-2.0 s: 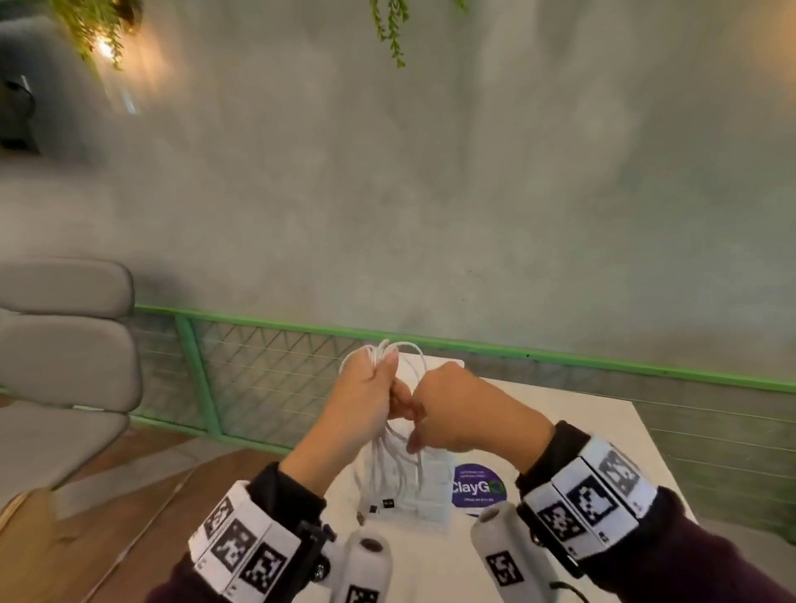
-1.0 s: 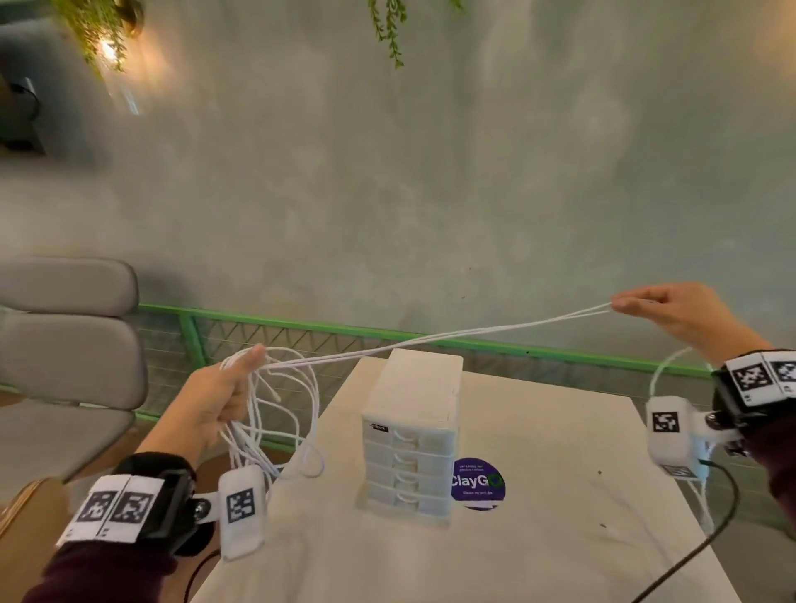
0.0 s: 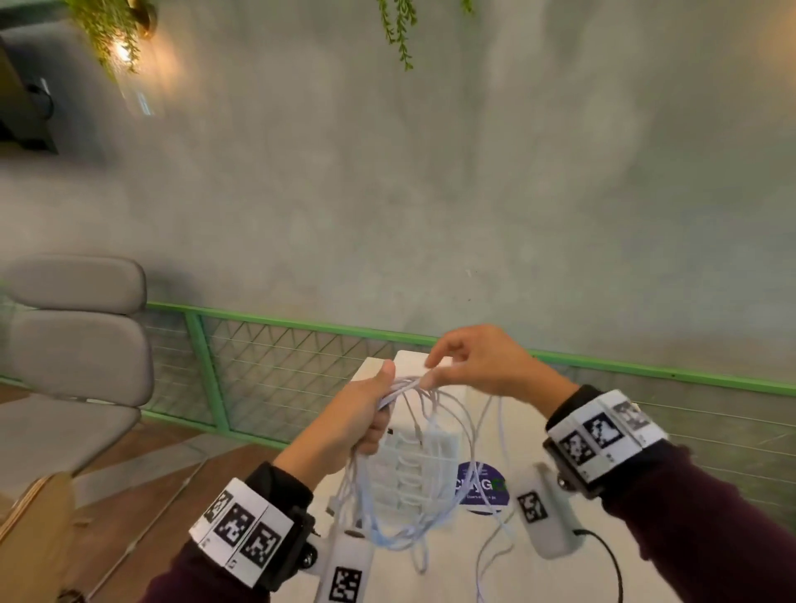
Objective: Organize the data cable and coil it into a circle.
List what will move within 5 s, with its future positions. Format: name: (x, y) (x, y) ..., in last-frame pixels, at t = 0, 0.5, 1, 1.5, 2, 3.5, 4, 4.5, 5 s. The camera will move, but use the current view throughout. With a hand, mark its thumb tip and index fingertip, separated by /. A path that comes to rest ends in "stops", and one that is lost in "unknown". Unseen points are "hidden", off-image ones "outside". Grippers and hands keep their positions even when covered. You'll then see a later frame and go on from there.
white data cable bundle: (408, 448) (280, 419) (384, 423) (371, 424) (318, 388) (440, 445) (515, 428) (547, 513) (500, 543)
left hand: (396, 359)/(391, 401) (287, 364)/(288, 374) (380, 349)/(377, 368) (380, 355)/(375, 372) (263, 313)/(273, 340) (413, 392)/(420, 406) (459, 400)/(471, 423) (472, 414)/(471, 445) (483, 437)/(484, 462)
right hand: (415, 383)/(425, 371) (595, 338)/(607, 382) (387, 414)/(405, 349) (410, 394)/(409, 413) (580, 405)/(577, 408) (445, 362)/(435, 376) (510, 353)/(512, 365) (527, 475)/(536, 492) (476, 483)/(469, 461)

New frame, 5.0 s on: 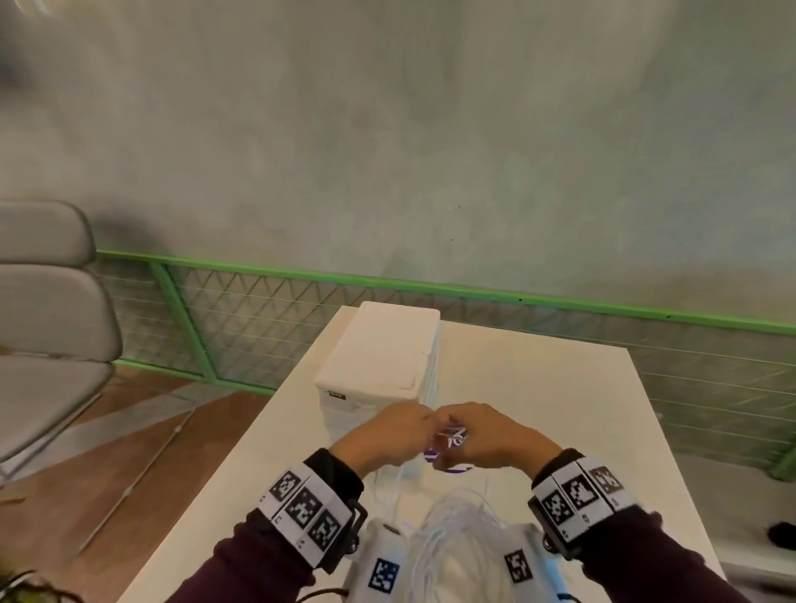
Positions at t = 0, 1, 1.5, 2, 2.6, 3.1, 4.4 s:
white data cable bundle: (455, 528) (439, 515) (420, 506) (424, 515) (417, 513) (437, 527) (423, 507)
left hand: (441, 410)/(444, 436) (431, 469)/(423, 421) (405, 340)/(435, 347) (403, 319)/(397, 308) (369, 276)/(388, 311) (187, 198)/(231, 247) (365, 354)/(366, 395)
right hand: (431, 461)/(428, 434) (451, 362)/(446, 387) (418, 346)/(412, 389) (419, 355)/(411, 402) (397, 358)/(386, 418) (481, 415)/(489, 413) (409, 360)/(421, 377)

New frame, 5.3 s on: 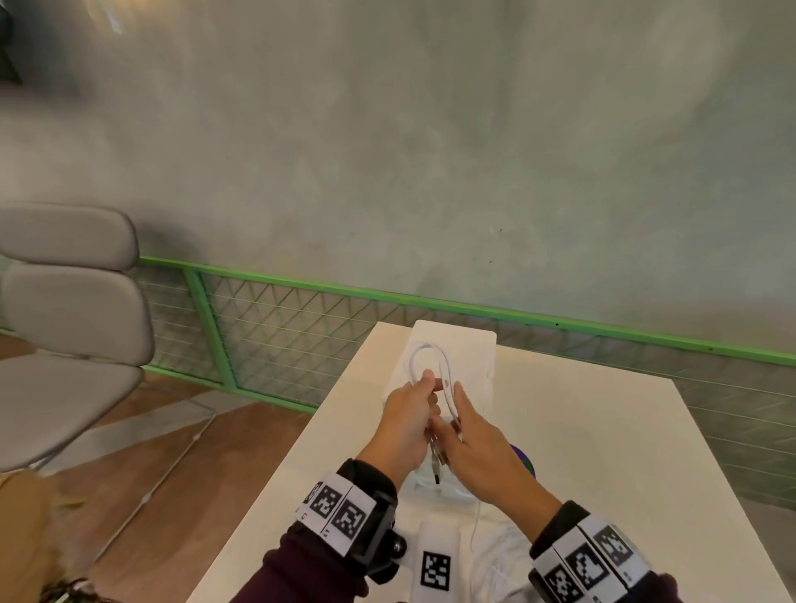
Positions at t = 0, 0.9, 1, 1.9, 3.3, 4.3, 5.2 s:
white data cable bundle: (442, 429) (438, 428) (438, 426) (531, 556) (517, 533) (523, 476) (541, 502)
left hand: (431, 369)/(450, 384) (428, 364)/(443, 390) (428, 359)/(445, 386) (452, 364)/(470, 384) (428, 329)/(419, 363) (427, 304)/(419, 340) (444, 298)/(445, 341)
right hand: (433, 408)/(443, 372) (421, 435)/(422, 452) (429, 435)/(429, 465) (476, 408)/(473, 432) (485, 472)/(465, 430) (558, 479)/(560, 484) (529, 383)/(506, 398)

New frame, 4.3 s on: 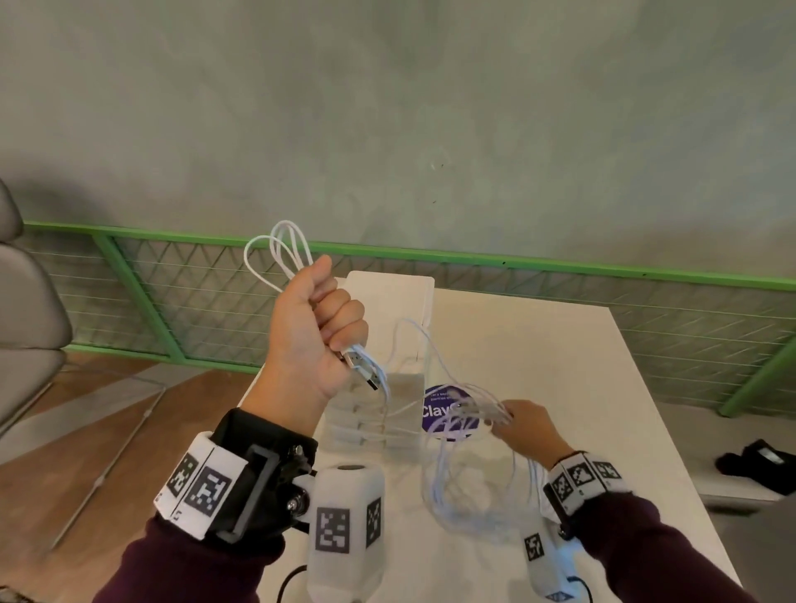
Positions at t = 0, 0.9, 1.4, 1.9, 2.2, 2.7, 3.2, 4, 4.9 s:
white data cable bundle: (450, 429) (452, 465) (449, 461) (438, 478) (442, 459) (428, 449) (465, 470) (380, 368) (372, 366)
left hand: (325, 259)/(311, 303) (340, 250)/(339, 301) (242, 266)/(257, 300) (370, 281)/(398, 358) (481, 383)/(457, 397) (451, 355)/(453, 386) (299, 298)/(315, 328) (355, 277)/(381, 298) (330, 266)/(361, 292)
right hand: (492, 422)/(495, 425) (445, 337)/(426, 354) (441, 376)/(421, 395) (393, 417)/(402, 408) (394, 352)/(413, 341) (400, 326)/(418, 321) (512, 398)/(510, 413) (366, 352)/(383, 338) (374, 351)/(371, 388)

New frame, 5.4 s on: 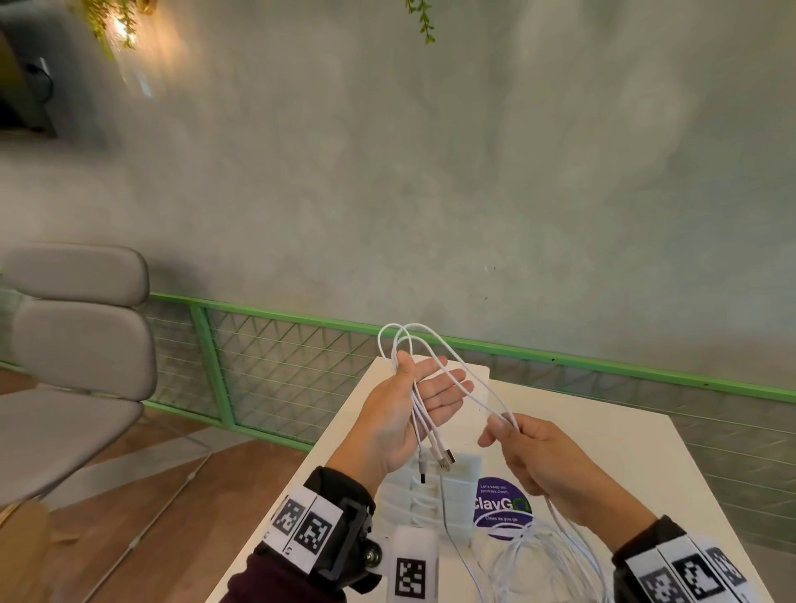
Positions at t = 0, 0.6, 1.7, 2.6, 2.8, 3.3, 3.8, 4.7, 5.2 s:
white data cable bundle: (429, 423) (456, 428) (455, 395) (444, 402) (440, 385) (426, 452) (445, 450) (472, 445) (471, 414)
left hand: (402, 352)/(450, 361) (440, 373)/(473, 380) (437, 355)/(465, 360) (435, 350)/(453, 378) (442, 374)/(465, 407) (378, 358)/(392, 383) (454, 372)/(474, 429) (512, 459)/(492, 451) (482, 406)/(484, 437)
right hand: (487, 414)/(477, 443) (456, 399)/(451, 405) (496, 362)/(479, 377) (435, 410)/(433, 446) (436, 399)/(421, 428) (464, 507)/(491, 532) (445, 419)/(473, 423) (458, 425)/(469, 402) (480, 357)/(477, 371)

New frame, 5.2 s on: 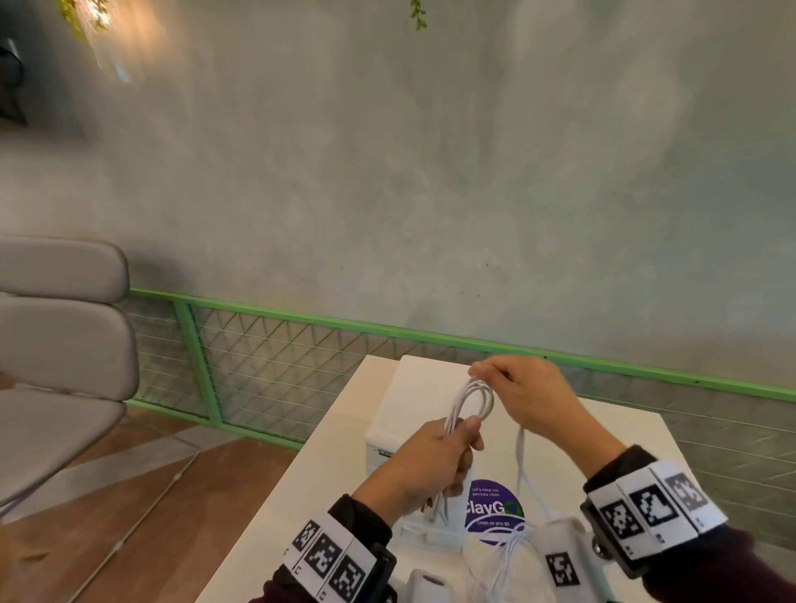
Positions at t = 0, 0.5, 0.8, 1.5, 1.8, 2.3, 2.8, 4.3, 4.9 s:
white data cable bundle: (463, 423) (443, 429) (432, 429) (429, 418) (442, 423) (456, 426) (430, 404) (493, 549) (440, 451)
left hand: (474, 414)/(476, 448) (469, 420)/(469, 441) (447, 395)/(467, 422) (442, 387)/(453, 412) (461, 402)/(468, 424) (483, 420)/(478, 451) (446, 385)/(456, 409) (411, 430)/(423, 436) (415, 398)/(432, 425)
right hand: (473, 362)/(468, 376) (445, 378)/(442, 376) (415, 405)/(460, 381) (457, 393)/(444, 404) (461, 385)/(447, 393) (457, 348)/(444, 352) (450, 384)/(433, 366) (449, 467)/(439, 467) (429, 479)/(426, 449)

